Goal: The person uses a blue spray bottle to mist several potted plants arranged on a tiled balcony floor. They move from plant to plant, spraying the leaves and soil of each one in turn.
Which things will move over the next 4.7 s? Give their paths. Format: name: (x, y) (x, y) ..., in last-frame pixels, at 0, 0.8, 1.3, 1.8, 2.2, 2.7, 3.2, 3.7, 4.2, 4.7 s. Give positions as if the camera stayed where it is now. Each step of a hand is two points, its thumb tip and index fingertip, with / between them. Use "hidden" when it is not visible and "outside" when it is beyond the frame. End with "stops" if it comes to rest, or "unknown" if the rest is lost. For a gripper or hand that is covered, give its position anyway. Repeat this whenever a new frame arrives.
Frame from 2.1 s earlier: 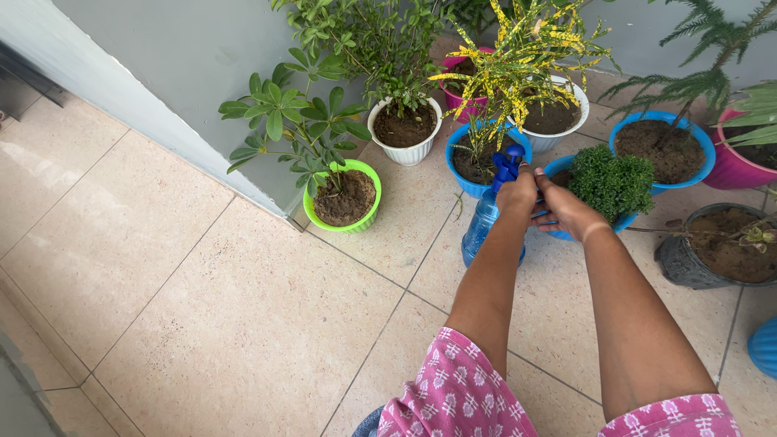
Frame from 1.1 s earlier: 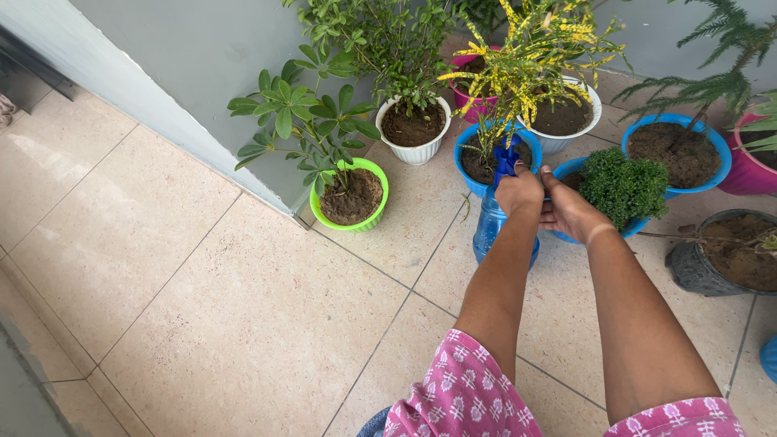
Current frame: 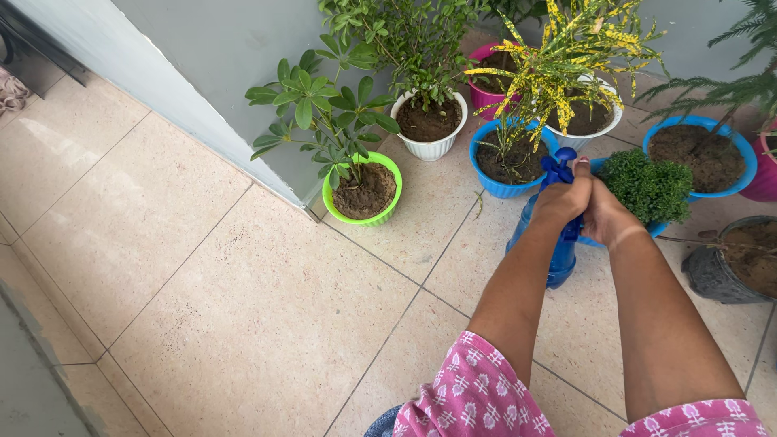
blue spray bottle: (549, 228) (543, 228) (542, 226) (545, 229) (547, 230) (548, 230) (553, 233) (554, 231) (556, 230) (530, 218)
left hand: (583, 157)/(558, 190) (577, 176)/(551, 193) (575, 173)/(549, 194) (573, 175)/(549, 193) (574, 175)/(549, 193) (574, 174)/(549, 194) (572, 173)/(547, 193) (571, 169)/(548, 197) (579, 170)/(554, 187) (563, 166)/(541, 186)
right hand: (580, 166)/(559, 187) (559, 174)/(546, 191) (560, 172)/(547, 190) (554, 173)/(542, 189) (558, 172)/(544, 191) (560, 171)/(545, 192) (555, 173)/(543, 189) (558, 170)/(543, 192) (566, 173)/(551, 188) (552, 169)/(539, 185)

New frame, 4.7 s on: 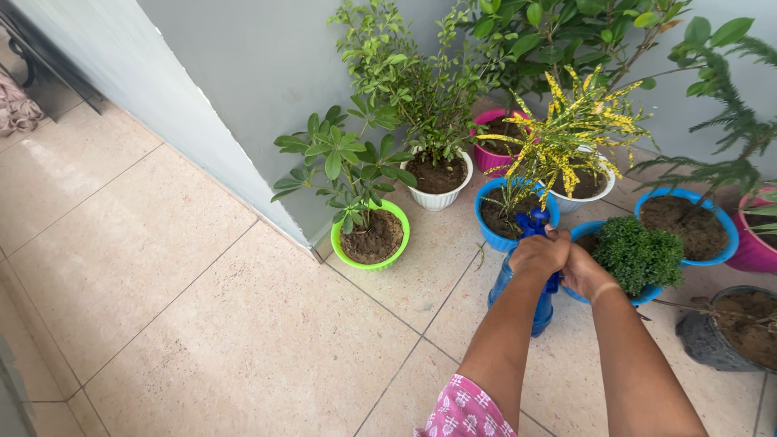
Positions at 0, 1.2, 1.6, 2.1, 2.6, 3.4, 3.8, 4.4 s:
blue spray bottle: (529, 277) (531, 292) (528, 286) (535, 281) (542, 285) (448, 291) (442, 290) (432, 273)
left hand: (562, 232)/(541, 247) (541, 227)/(526, 253) (536, 223)/(522, 247) (554, 222)/(536, 245) (562, 229)/(543, 250) (421, 231)/(432, 280) (427, 229)/(429, 273) (433, 222)/(429, 254)
right hand: (551, 233)/(538, 246) (540, 234)/(528, 255) (539, 230)/(525, 242) (553, 228)/(539, 242) (557, 233)/(544, 246) (429, 237)/(437, 263) (416, 240)/(422, 259) (430, 220)/(422, 239)

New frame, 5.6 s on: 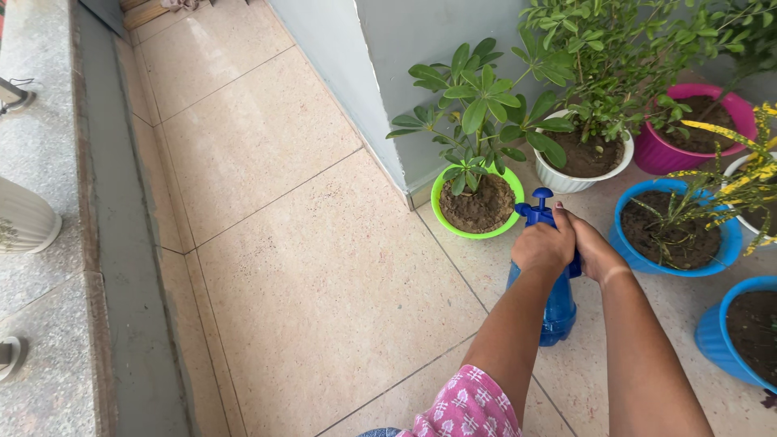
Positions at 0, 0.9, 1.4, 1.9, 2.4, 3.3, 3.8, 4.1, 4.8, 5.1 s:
blue spray bottle: (549, 274) (619, 286) (655, 315) (689, 324) (675, 319) (679, 320) (688, 322) stops
left hand: (559, 205)/(545, 237) (654, 226)/(625, 250) (685, 241)/(646, 262) (745, 274)/(688, 308) (715, 279)/(660, 286) (715, 281)/(664, 290) (725, 283)/(670, 290) stops
right hand: (566, 205)/(548, 222) (666, 224)/(636, 225) (682, 243)/(656, 256) (770, 274)/(729, 278) (760, 284)/(724, 283) (758, 280)/(726, 280) (763, 272)/(731, 275) stops

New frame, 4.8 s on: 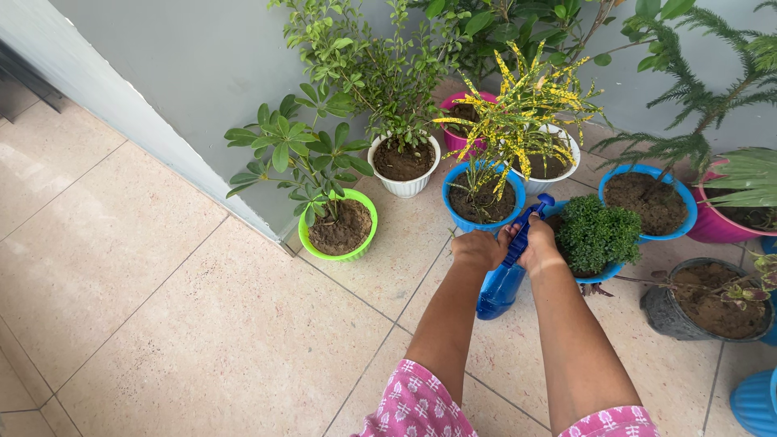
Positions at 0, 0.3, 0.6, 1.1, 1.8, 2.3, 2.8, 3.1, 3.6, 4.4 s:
left hand: (507, 228)/(488, 247) (507, 228)/(489, 248) (508, 228)/(489, 247) (506, 228)/(488, 243) (503, 234)/(490, 244) (484, 245)/(480, 231) (483, 247)/(481, 233) (487, 245)/(483, 236) (495, 247)/(485, 242) (498, 241)/(481, 232)
right hand: (536, 209)/(522, 218) (538, 210)/(523, 220) (538, 210)/(523, 221) (535, 207)/(520, 218) (528, 210)/(517, 220) (528, 209)/(516, 223) (530, 208)/(517, 222) (525, 209)/(514, 220) (523, 205)/(511, 220) (517, 205)/(506, 220)

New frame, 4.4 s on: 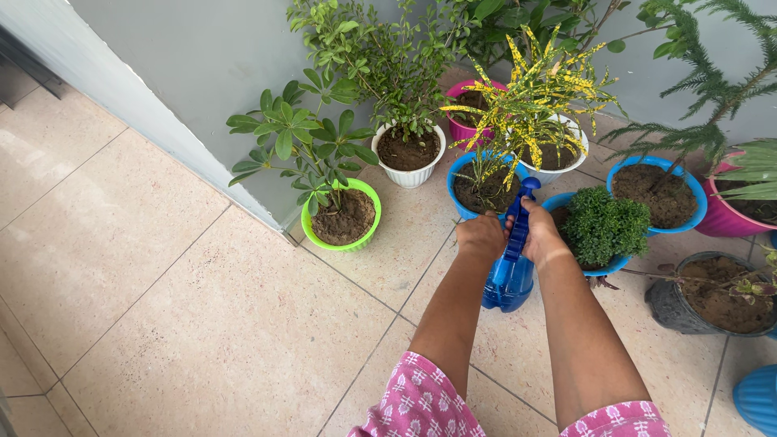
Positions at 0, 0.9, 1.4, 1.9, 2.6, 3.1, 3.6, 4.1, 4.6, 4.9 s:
right hand: (524, 196)/(513, 212) (514, 202)/(504, 213) (514, 202)/(504, 215) (509, 201)/(497, 211) (512, 202)/(499, 216) (512, 202)/(502, 221) (512, 203)/(503, 218) (512, 204)/(502, 218) (512, 203)/(502, 221) (506, 206)/(500, 221)

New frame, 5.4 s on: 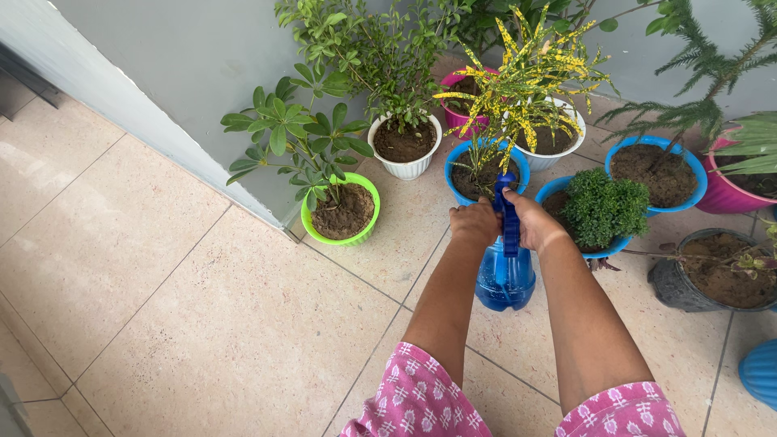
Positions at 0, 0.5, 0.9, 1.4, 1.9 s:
left hand: (498, 218)/(481, 208) (498, 218)/(480, 191) (507, 225)/(483, 194) (493, 227)/(485, 213) (491, 232)/(482, 216)
right hand: (505, 192)/(498, 209) (498, 200)/(492, 212) (504, 197)/(499, 208) (517, 187)/(510, 200) (525, 190)/(517, 192)

